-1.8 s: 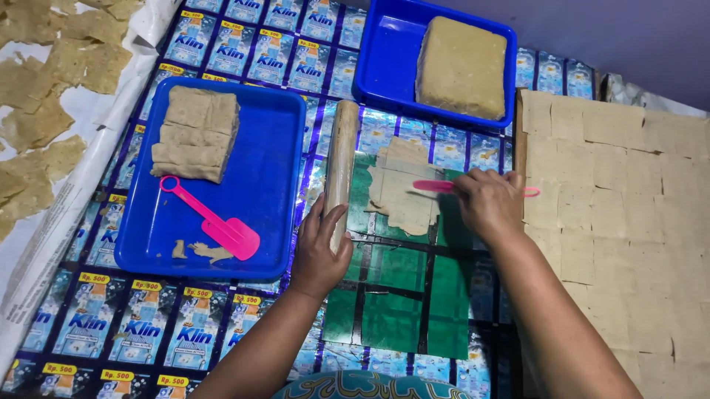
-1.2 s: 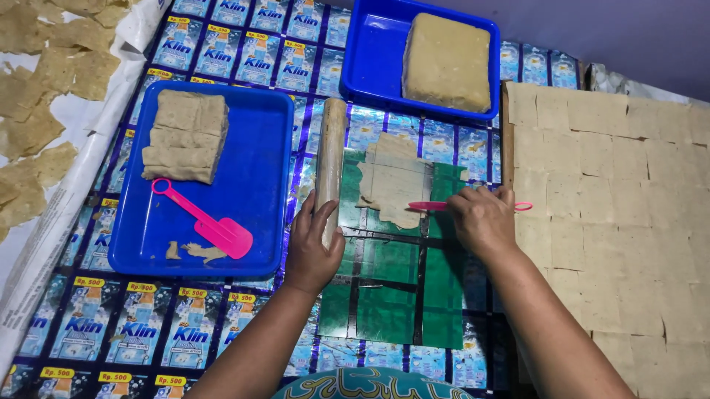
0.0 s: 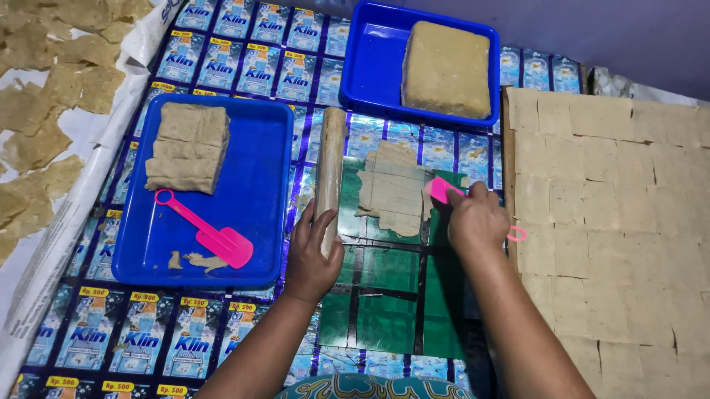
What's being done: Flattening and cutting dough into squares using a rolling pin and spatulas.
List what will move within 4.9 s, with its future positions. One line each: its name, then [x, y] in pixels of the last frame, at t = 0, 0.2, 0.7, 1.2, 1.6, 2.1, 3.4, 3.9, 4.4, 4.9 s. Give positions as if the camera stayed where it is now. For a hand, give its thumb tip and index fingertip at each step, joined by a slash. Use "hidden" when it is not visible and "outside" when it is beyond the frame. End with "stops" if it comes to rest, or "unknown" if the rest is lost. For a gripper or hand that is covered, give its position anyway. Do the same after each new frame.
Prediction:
pink plastic spatula: [470, 208] [476, 187] [464, 232] [451, 258] [403, 260] [396, 265] [437, 233] [407, 218] [415, 227] [430, 235]
wooden rolling pin: [328, 183] [328, 184] [329, 185] [330, 187] [330, 189] [328, 189] [308, 183] stops
thin dough square: [397, 193] [397, 193] [397, 193] [397, 193] [397, 193] [397, 193] [397, 193] [390, 196] [392, 199] [380, 186]
small dough trimmings: [398, 225] [398, 225] [398, 225] [398, 225] [389, 224] [350, 238] stops
left hand: [337, 238]/[337, 212] [337, 238]/[337, 212] [338, 239]/[337, 212] [338, 241]/[338, 213] [337, 243]/[338, 215] [332, 243]/[337, 219] [365, 237]/[343, 229] [381, 173]/[392, 187] [395, 188]/[392, 185] [380, 180]/[386, 175]
right hand: [454, 203]/[451, 200] [468, 183]/[467, 181] [462, 231]/[467, 233] [441, 248]/[443, 260] [400, 261]/[404, 258] [393, 269]/[399, 267] [435, 222]/[429, 233] [403, 224]/[410, 222] [410, 243]/[420, 222] [415, 235]/[431, 225]

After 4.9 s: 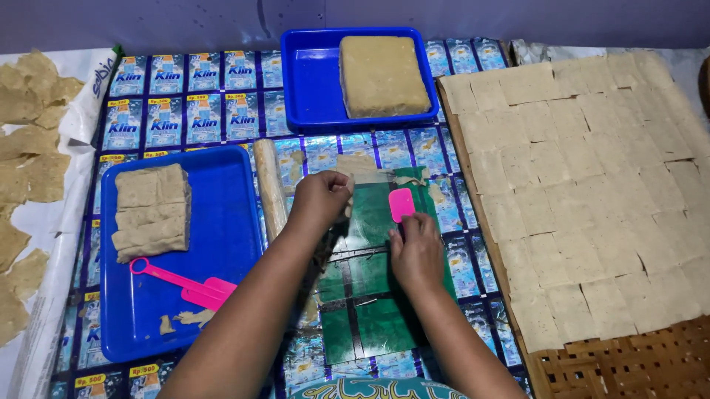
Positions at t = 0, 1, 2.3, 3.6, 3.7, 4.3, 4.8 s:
pink plastic spatula: [405, 231] [398, 240] [398, 240] [395, 242] [399, 237] [363, 222] [422, 225]
thin dough square: [347, 197] [578, 317] outside hidden hidden hidden hidden
left hand: [345, 192]/[349, 186] [453, 287]/[457, 264] [460, 288]/[459, 260] [360, 277]/[351, 251] [359, 277]/[350, 250] [355, 270]/[345, 245] [358, 272]/[346, 245]
right hand: [391, 234]/[403, 221] [613, 312]/[605, 299] outside [399, 260]/[411, 251] [407, 251]/[413, 244] [367, 228]/[354, 210] [425, 247]/[423, 232]

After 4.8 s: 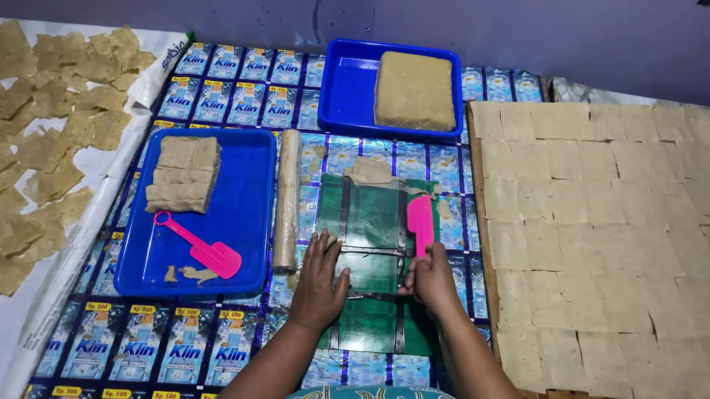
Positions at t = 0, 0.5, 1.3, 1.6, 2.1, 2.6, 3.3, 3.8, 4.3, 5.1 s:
pink plastic spatula: [422, 239] [404, 207] [408, 169] [416, 185] [394, 284] [390, 293] stops
wooden rolling pin: [287, 201] [287, 201] [287, 201] [287, 201] [286, 196] [284, 192] [284, 192] [284, 192] [293, 208] [327, 176]
ragged leftover dough piece: [369, 172] [372, 171] [374, 170] [371, 179] [369, 183] [368, 184] [370, 185] [367, 184] [360, 189] [369, 186]
left hand: [346, 271]/[340, 242] [348, 268]/[343, 240] [356, 168]/[361, 151] [358, 194]/[363, 184] [316, 210]/[296, 176] [350, 186]/[362, 172] [359, 186]/[363, 183] [326, 193]/[335, 174] [305, 223]/[283, 190] [336, 200]/[324, 166]
right hand: [420, 261]/[422, 246] [406, 222]/[408, 211] [413, 170]/[407, 170] [426, 185]/[418, 182] [395, 280]/[392, 271] [382, 188]/[379, 177] [383, 190]/[383, 184] [396, 204]/[386, 201] [378, 203]/[373, 192] [384, 204]/[384, 187]

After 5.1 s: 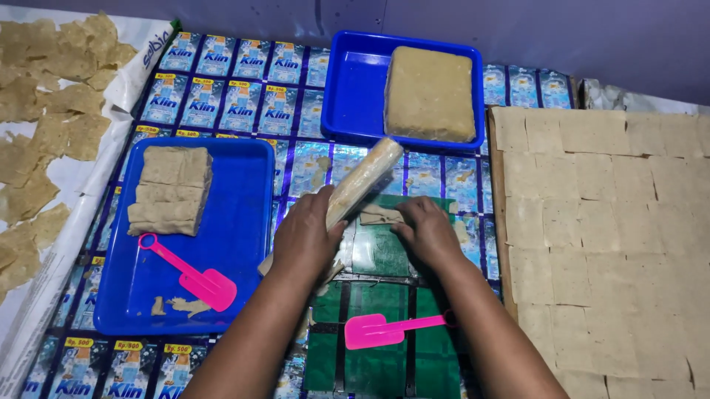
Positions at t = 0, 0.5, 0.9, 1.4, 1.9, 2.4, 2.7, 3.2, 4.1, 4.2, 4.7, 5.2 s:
wooden rolling pin: [333, 206] [382, 209] [384, 204] [384, 209] [385, 204] [379, 229] [379, 230] [389, 213] [393, 223] [392, 222] [383, 207] [370, 218]
left hand: [342, 230]/[330, 190] [382, 214]/[370, 182] [366, 177]/[358, 156] [362, 189]/[354, 168] [358, 176]/[353, 155] [354, 221]/[346, 197] [356, 218]/[351, 194] [365, 182]/[362, 154] [407, 181]/[401, 152] [408, 172]/[400, 144] [357, 159]/[344, 132] [333, 198]/[325, 177]
right hand: [396, 228]/[396, 209] [409, 198]/[418, 203] [411, 187]/[412, 160] [412, 195]/[415, 169] [412, 183]/[415, 148] [404, 223]/[420, 195] [408, 221]/[426, 195] [403, 222]/[414, 181] [413, 222]/[426, 200] [423, 211]/[433, 193] [409, 240]/[415, 203] [399, 195]/[405, 171]

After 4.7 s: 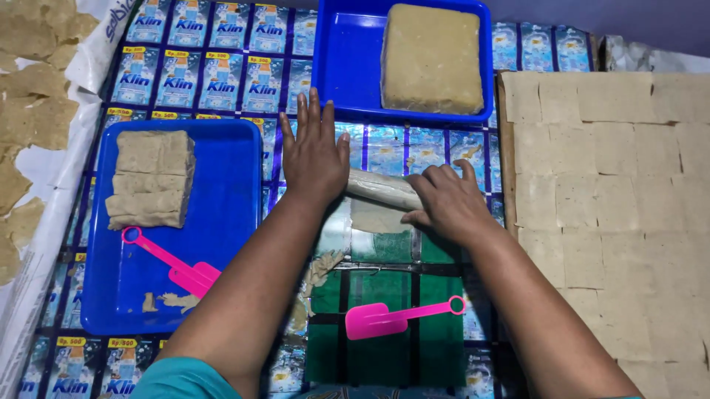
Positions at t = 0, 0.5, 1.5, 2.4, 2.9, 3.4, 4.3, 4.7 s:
pink plastic spatula: [402, 315] [402, 315] [402, 315] [402, 315] [392, 320] [429, 292] [422, 228] [383, 267]
wooden rolling pin: [375, 187] [362, 199] [365, 185] [354, 235] [296, 202] [286, 214] [289, 206] [290, 206]
left hand: [345, 135]/[329, 104] [321, 179]/[312, 156] [323, 140]/[305, 113] [331, 255]/[317, 214] [306, 239]/[279, 216] [304, 270]/[293, 237] [312, 273]/[301, 248] [312, 272]/[300, 246]
right hand: [405, 220]/[411, 180] [393, 172]/[399, 145] [399, 122]/[411, 90] [385, 236]/[400, 198] [379, 331]/[387, 319] [419, 282]/[433, 276] [416, 216]/[429, 208] [372, 255]/[386, 244]

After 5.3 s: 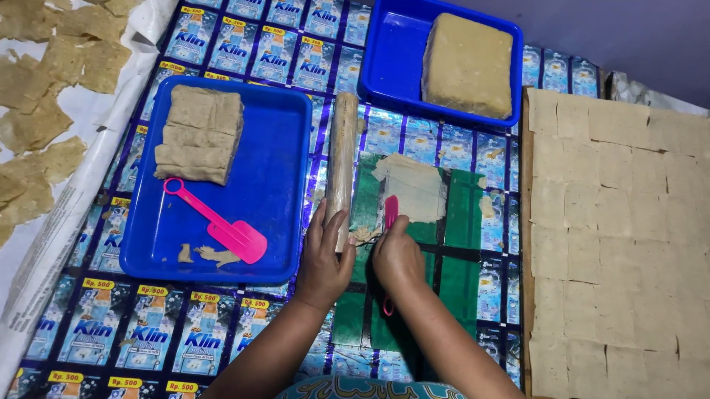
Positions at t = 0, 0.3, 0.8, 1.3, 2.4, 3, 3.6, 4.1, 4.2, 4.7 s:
pink plastic spatula: [390, 249] [392, 227] [395, 226] [393, 227] [504, 192] [464, 177] [491, 206] [494, 222] [489, 221] [446, 214]
right hand: [386, 237]/[399, 229] [388, 215]/[401, 207] [393, 209]/[406, 204] [390, 218]/[407, 205] [482, 192]/[482, 191] [442, 179]/[444, 181] [470, 208]/[473, 211] [474, 222]/[474, 224] [471, 222]/[470, 225] [425, 217]/[426, 217]

